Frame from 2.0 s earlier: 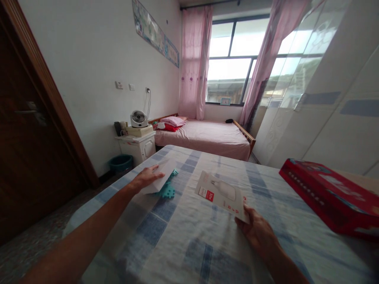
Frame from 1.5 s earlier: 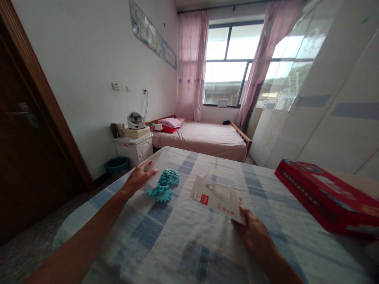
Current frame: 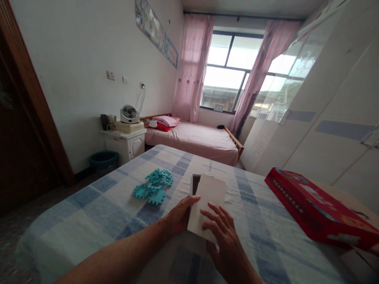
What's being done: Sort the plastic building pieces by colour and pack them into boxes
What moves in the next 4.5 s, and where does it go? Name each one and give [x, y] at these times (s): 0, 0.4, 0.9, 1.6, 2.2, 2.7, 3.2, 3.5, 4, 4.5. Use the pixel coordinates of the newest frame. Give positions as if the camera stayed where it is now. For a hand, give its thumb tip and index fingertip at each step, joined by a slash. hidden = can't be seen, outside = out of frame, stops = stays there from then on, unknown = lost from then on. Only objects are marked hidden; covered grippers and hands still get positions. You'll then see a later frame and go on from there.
small white box: [195, 199] [195, 200] [193, 174] [177, 161] stops
flat white TCL lid: [207, 206] [205, 202] [196, 168] [179, 158] stops
small white box: hidden hidden hidden hidden outside outside outside [303, 263] [192, 197] [158, 179]
flat white printed lid: hidden hidden hidden hidden outside outside outside [319, 258] [202, 188] [230, 191]
left hand: [200, 197]/[211, 201] [196, 194]/[205, 195] [188, 193]/[192, 194] [187, 191]/[192, 192] [190, 194]/[196, 194] [190, 194]/[197, 194] [195, 194]/[199, 195] [206, 202]/[208, 204] [195, 192]/[209, 194] [154, 171]/[162, 173]
right hand: [212, 240]/[202, 228] [220, 211]/[214, 204] [201, 170]/[201, 173] [194, 173]/[194, 171] outside outside outside unknown

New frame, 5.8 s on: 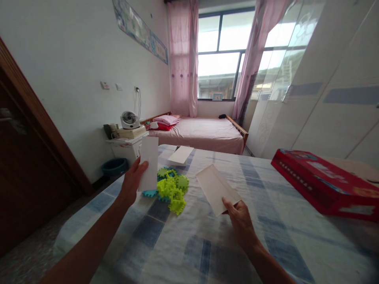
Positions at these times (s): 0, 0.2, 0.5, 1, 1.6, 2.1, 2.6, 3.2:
small white box: [148, 163] [145, 163] [144, 161] [189, 188] [202, 197] [205, 165] [197, 156] [197, 158]
flat white printed lid: [217, 189] [216, 188] [213, 190] [209, 182] [205, 192] [205, 156] [197, 151] [198, 152]
left hand: [148, 163]/[146, 158] [145, 164]/[135, 154] [138, 161]/[144, 159] [189, 182]/[192, 178] [197, 191]/[202, 184] [197, 190]/[201, 190] stops
right hand: [223, 195]/[220, 193] [223, 195]/[230, 186] [227, 193]/[227, 184] [221, 197]/[220, 194] [217, 200]/[213, 191] [212, 160]/[211, 164] [194, 160]/[191, 161] [201, 162]/[204, 154]

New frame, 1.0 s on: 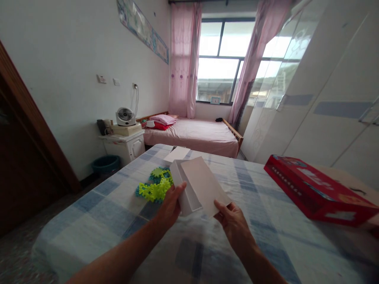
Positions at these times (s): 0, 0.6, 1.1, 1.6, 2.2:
small white box: [184, 189] [197, 199] [201, 167] [193, 157] [193, 160]
flat white printed lid: [205, 185] [201, 194] [202, 157] [194, 152] [195, 153]
left hand: [184, 183]/[188, 180] [193, 193]/[197, 186] [192, 192]/[196, 192] stops
right hand: [216, 200]/[214, 196] [212, 202]/[208, 193] [208, 162]/[207, 166] [190, 161]/[186, 162] [197, 163]/[201, 156]

